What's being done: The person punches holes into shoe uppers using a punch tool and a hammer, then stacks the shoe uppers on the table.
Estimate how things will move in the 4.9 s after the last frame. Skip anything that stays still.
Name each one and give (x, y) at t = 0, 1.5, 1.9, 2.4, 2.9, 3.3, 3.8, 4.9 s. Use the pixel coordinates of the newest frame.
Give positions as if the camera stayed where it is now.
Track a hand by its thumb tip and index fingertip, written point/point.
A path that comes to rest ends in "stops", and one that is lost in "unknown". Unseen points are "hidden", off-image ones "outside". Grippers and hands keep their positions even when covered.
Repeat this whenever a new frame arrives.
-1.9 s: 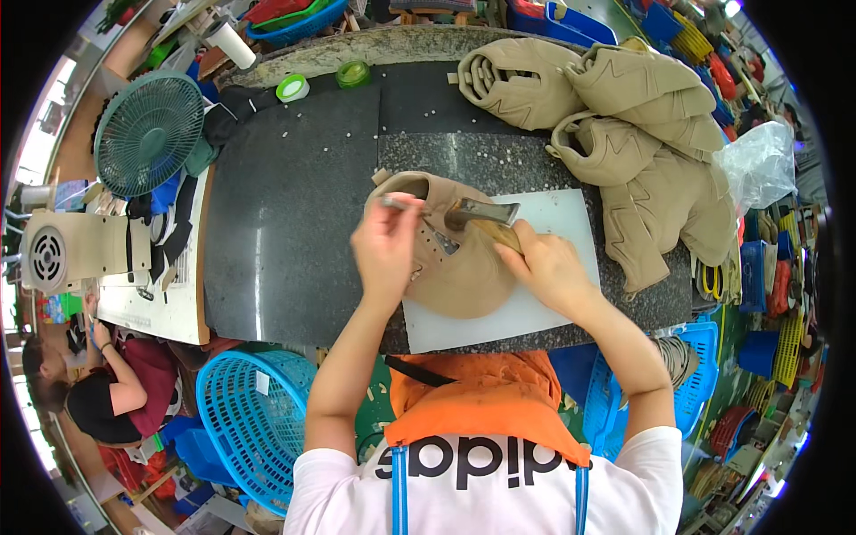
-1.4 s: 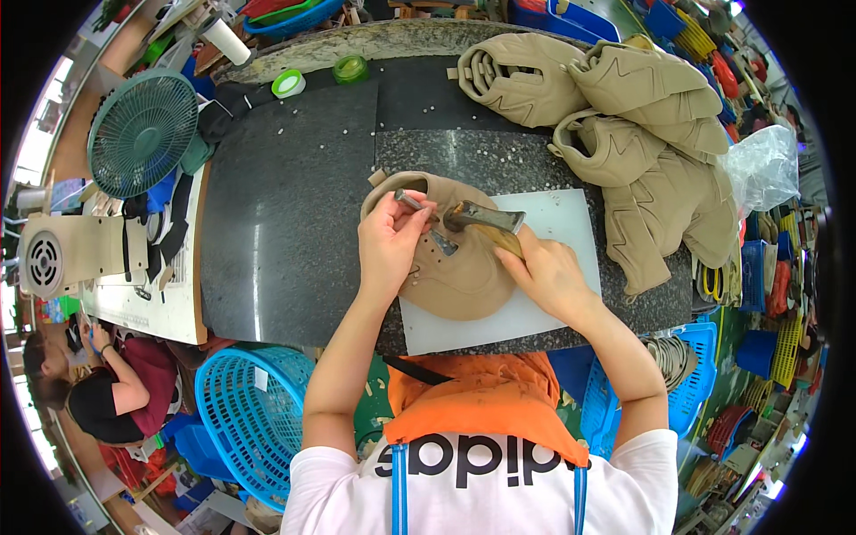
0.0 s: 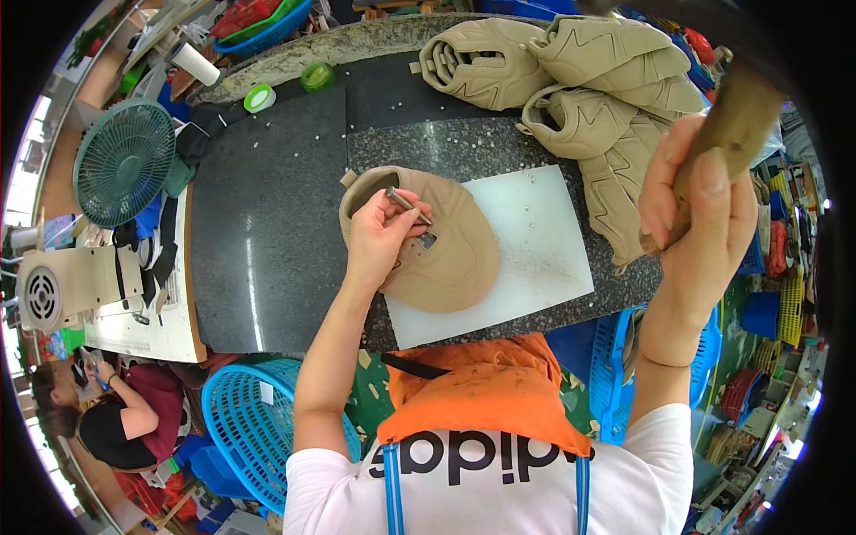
claw hammer with wooden handle: (738, 100) (557, 216) (575, 213) (604, 218) (467, 246) (472, 243) (492, 219) (496, 258)
metal hole punch: (407, 205) (445, 126) (555, 71) (336, 159) (368, 200) (377, 201) (379, 208) (388, 222)
tan shoe upper: (594, 48) (594, 48) (607, 52) (437, 143) (432, 242) stops
left hand: (412, 208)/(414, 198) (439, 139)/(438, 128) (566, 58)/(562, 62) (350, 160)/(348, 161) (379, 205)/(382, 201) (389, 207)/(389, 201) (391, 213)/(390, 198) (395, 224)/(397, 212)
right hand: (688, 152)/(657, 140) (552, 247)/(551, 261) (566, 240)/(560, 256) (586, 240)/(576, 249) (478, 271)/(495, 257) (483, 262)/(497, 249) (505, 245)/(526, 231) (511, 287)/(530, 275)

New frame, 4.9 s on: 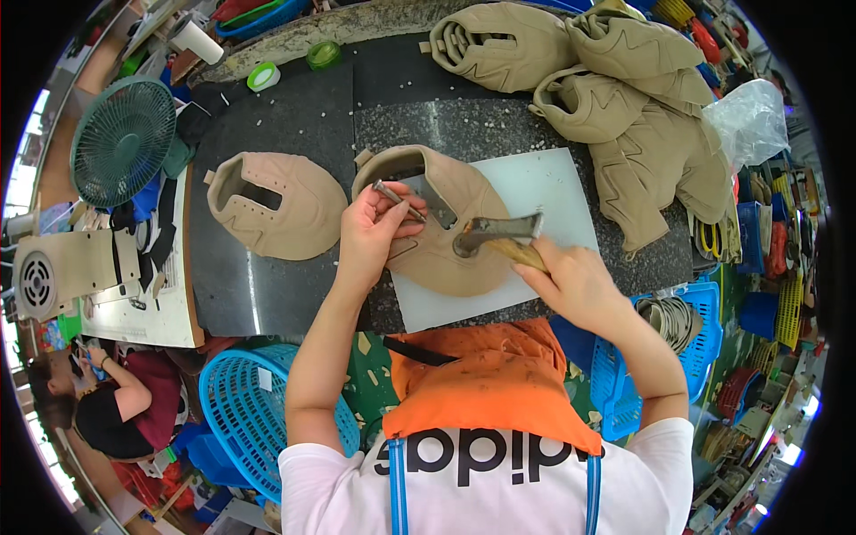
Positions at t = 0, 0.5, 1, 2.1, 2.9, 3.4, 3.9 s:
claw hammer with wooden handle: (508, 241) (645, 184) (671, 192) (527, 134) (641, 120) (646, 128) (616, 131)
metal hole punch: (397, 201) (436, 217) (434, 223) (420, 177) (422, 182) (428, 183) (420, 190)
left hand: (405, 204)/(408, 191) (432, 223)/(431, 214) (438, 235)/(436, 219) (413, 188)/(413, 180) (419, 192)/(422, 184) (428, 193)/(429, 184) (430, 196)/(431, 188)
right hand: (523, 270)/(542, 259) (564, 243)/(569, 217) (596, 227)/(604, 227) (520, 175)/(533, 164) (537, 187)/(550, 170) (568, 188)/(575, 178) (574, 211)/(579, 199)

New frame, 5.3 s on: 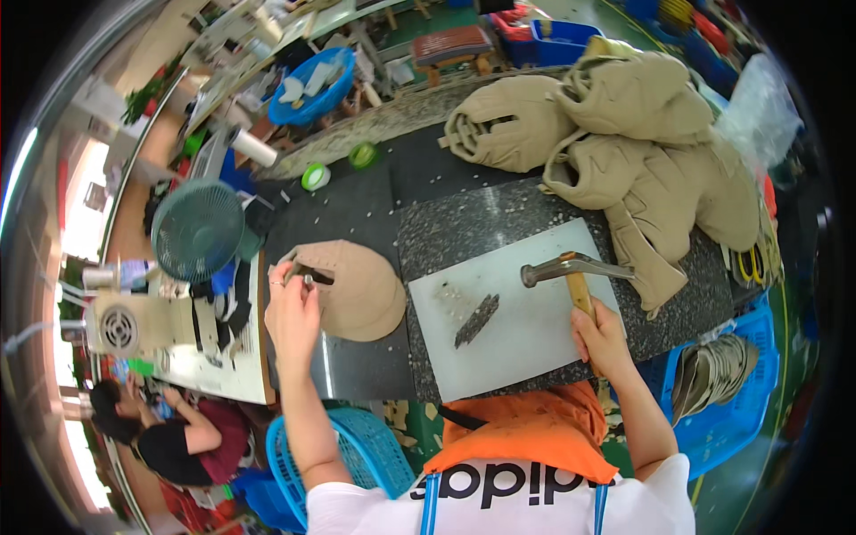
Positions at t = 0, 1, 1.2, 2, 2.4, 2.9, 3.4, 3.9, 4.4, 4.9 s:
claw hammer with wooden handle: (576, 282) (490, 336) (492, 331) (532, 318) (498, 322) (507, 333) (516, 342) (506, 324) (484, 282) (549, 202)
metal hole punch: (308, 278) (410, 302) (412, 287) (420, 287) (428, 295) (428, 300) (435, 307) (461, 322) (416, 275) (445, 277)
tan shoe upper: (344, 288) (326, 293) stops
left hand: (316, 285)/(310, 280) (416, 305)/(414, 306) (417, 286)/(419, 283) (428, 290)/(428, 279) (433, 294)/(437, 286) (436, 302)/(438, 296) (444, 312)/(446, 304) (461, 328)/(463, 320) (426, 279)/(426, 272) (440, 285)/(440, 277)
right hand: (576, 311)/(575, 320) (504, 348)/(524, 335) (504, 349)/(522, 334) (540, 338)/(557, 323) (524, 349)/(541, 328) (526, 353)/(539, 331) (528, 361)/(549, 346) (544, 350)/(558, 332) (498, 305)/(517, 290) (507, 279)/(519, 262)

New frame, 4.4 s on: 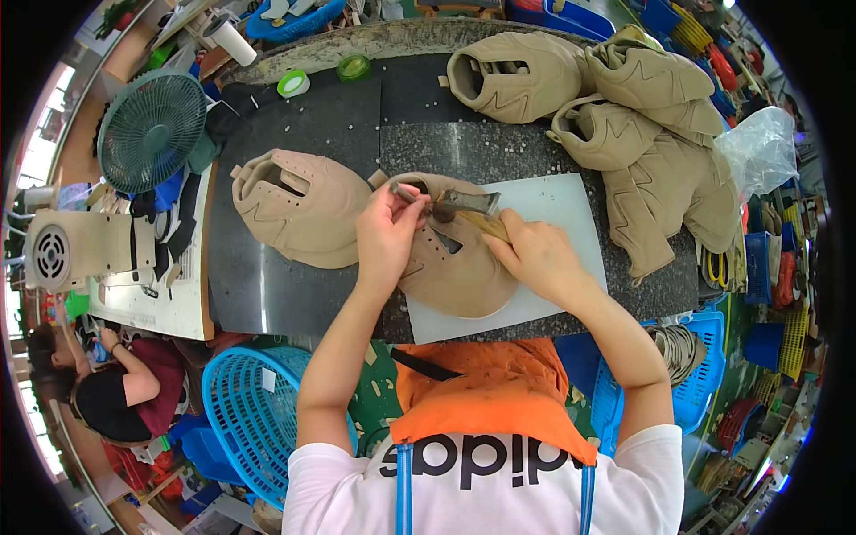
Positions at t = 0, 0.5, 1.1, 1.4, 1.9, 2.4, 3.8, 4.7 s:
claw hammer with wooden handle: (479, 214) (594, 137) (508, 218) (508, 212) (525, 229) (538, 244) (581, 234) (487, 262)
metal hole punch: (407, 195) (438, 202) (419, 201) (441, 210) (429, 209) (438, 207) (506, 125) (394, 199)
tan shoe upper: (514, 76) (514, 76) (514, 76) (514, 76) (514, 76) (514, 76) (515, 70) (453, 230)
left hand: (417, 201)/(418, 194) (431, 211)/(432, 202) (428, 209)/(432, 203) (435, 213)/(436, 208) (437, 214)/(440, 205) (448, 214)/(452, 208) (500, 109)/(497, 115) (406, 201)/(403, 192)
right hand: (491, 240)/(511, 229) (540, 202)/(548, 189) (524, 246)/(538, 235) (529, 243)/(549, 231) (547, 259)/(563, 239) (561, 274)/(569, 258) (572, 262)/(568, 275) (497, 287)/(508, 270)

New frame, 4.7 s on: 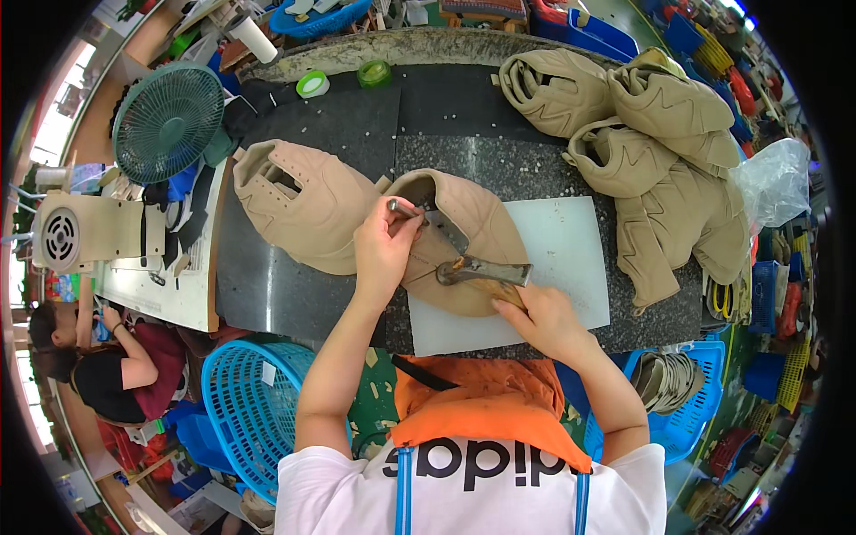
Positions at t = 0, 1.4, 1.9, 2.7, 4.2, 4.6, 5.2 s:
claw hammer with wooden handle: (492, 281) (504, 250) (517, 276) (673, 226) (501, 231) (501, 233) (607, 153)
metal hole punch: (404, 211) (434, 223) (427, 223) (436, 245) (430, 207) (422, 204) (427, 212)
left hand: (416, 215)/(413, 206) (432, 225)/(435, 220) (439, 231)/(441, 222) (447, 254)/(447, 245) (433, 214)/(429, 202) (431, 210)/(434, 203) (433, 216)/(438, 206)
right hand: (500, 307)/(512, 290) (529, 287)/(545, 275) (527, 300)/(542, 288) (625, 292)/(612, 283) (514, 260)/(535, 252) (516, 263)/(534, 255) (580, 230)/(591, 222)

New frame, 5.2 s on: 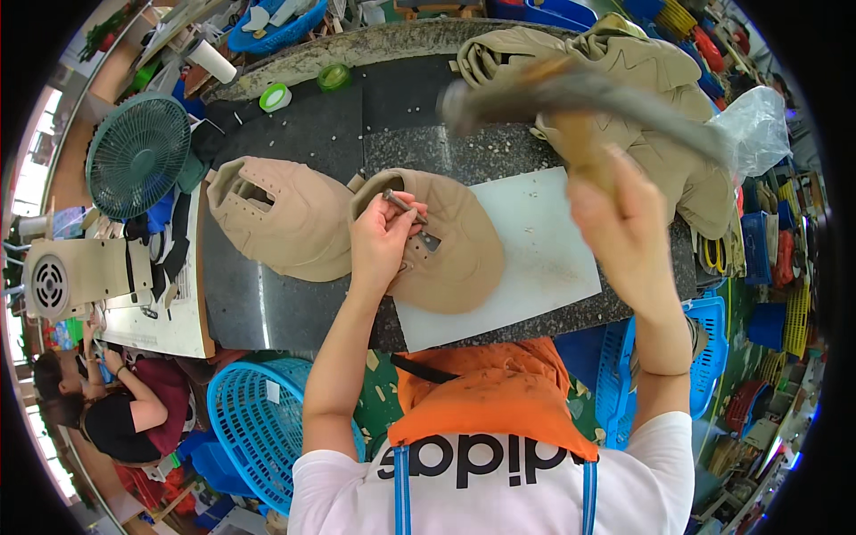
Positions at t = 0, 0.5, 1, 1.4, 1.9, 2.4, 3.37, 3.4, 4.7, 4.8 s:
claw hammer with wooden handle: (575, 120) (677, 121) (734, 134) (560, 226) (570, 226) (566, 228) (475, 248) (476, 247) (505, 251) (505, 214)
metal hole punch: (404, 206) (416, 211) (438, 213) (378, 235) (241, 215) (490, 94) (376, 202) (375, 202) (399, 212) (395, 216)
tan shoe upper: (439, 243) (439, 243) (439, 243) (439, 243) (290, 206) (267, 199) stops
tan shoe upper: (512, 56) (512, 56) (512, 56) (512, 56) (512, 56) (521, 65) (439, 237) stops
left hand: (411, 210)/(414, 199) (427, 216)/(429, 208) (445, 221)/(448, 215) (380, 230)/(381, 230) (233, 208)/(224, 210) (503, 99)/(486, 103) (388, 204)/(389, 200) (387, 205)/(387, 200) (401, 215)/(402, 204) (403, 218)/(404, 209)
right hand: (558, 202)/(569, 193) (587, 211)/(590, 185) (626, 210)/(628, 200) (555, 262)/(561, 276) (566, 254)/(564, 268) (558, 258)/(556, 269) (489, 275)/(502, 264) (490, 275)/(503, 263) (518, 275)/(534, 267) (526, 261)/(544, 253)

